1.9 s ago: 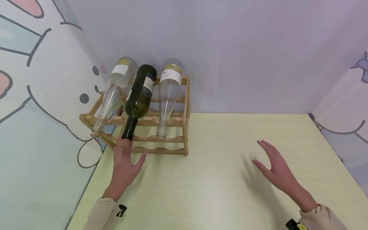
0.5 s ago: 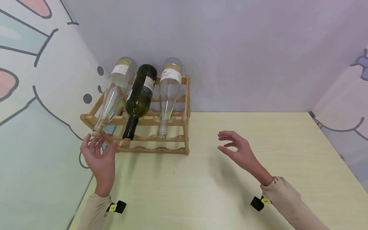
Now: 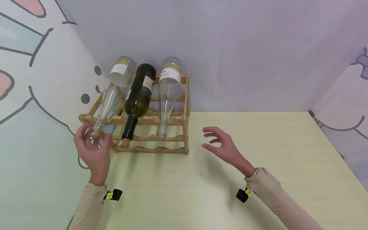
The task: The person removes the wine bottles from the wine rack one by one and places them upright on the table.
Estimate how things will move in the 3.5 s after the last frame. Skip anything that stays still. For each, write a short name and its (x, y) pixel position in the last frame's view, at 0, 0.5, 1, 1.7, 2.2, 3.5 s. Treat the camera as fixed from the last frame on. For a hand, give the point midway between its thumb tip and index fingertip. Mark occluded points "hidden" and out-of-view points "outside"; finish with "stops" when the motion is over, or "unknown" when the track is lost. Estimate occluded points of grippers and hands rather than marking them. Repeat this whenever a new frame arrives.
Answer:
clear glass bottle with cork: (114, 92) (114, 92) (114, 93) (112, 89) (110, 89) (92, 89)
left hand: (95, 130) (96, 122) (98, 122) (94, 111) (93, 108) (57, 102)
right hand: (203, 138) (189, 132) (181, 134) stops

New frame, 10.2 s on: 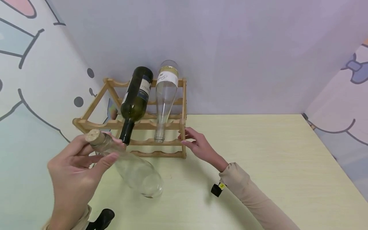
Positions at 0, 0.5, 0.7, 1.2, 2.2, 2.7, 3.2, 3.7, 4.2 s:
clear glass bottle with cork: (132, 169) (141, 170) (143, 170) (146, 169) stops
left hand: (108, 148) (125, 148) (129, 147) (136, 150) (137, 150) (107, 143) (87, 136) (73, 127) (68, 123)
right hand: (179, 139) (179, 139) (179, 139) (179, 139) (180, 141) (184, 141) (186, 147) (180, 154) (170, 158)

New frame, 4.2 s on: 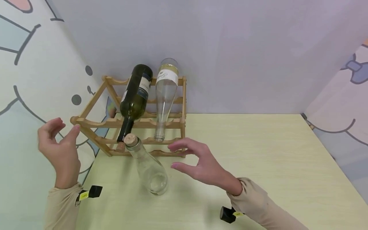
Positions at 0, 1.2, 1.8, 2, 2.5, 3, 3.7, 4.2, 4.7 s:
clear glass bottle with cork: (148, 167) (147, 167) (146, 167) (147, 168) (148, 169) (155, 170) (173, 165) (183, 162) (192, 156)
left hand: (65, 122) (78, 118) stops
right hand: (170, 158) (141, 166) (139, 170) (139, 171) (140, 173) (147, 174) (171, 174) (177, 168) (187, 160)

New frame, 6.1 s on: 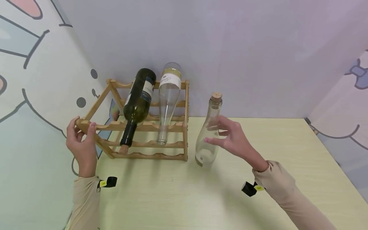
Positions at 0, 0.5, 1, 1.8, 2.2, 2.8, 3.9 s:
clear glass bottle with cork: (209, 134) (212, 124) (211, 117) (212, 111) stops
right hand: (207, 133) (210, 121) (209, 112) (212, 105) stops

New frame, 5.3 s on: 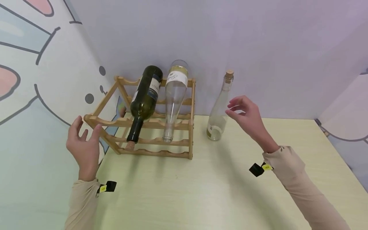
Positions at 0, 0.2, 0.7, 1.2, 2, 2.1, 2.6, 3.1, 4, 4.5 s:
left hand: (86, 120) (88, 120) (101, 119) (113, 124) (133, 132) (134, 132) (140, 132) (141, 132) (140, 120) (135, 116)
right hand: (230, 107) (228, 109) (219, 117) (205, 125) (192, 131) (191, 132) (187, 135) stops

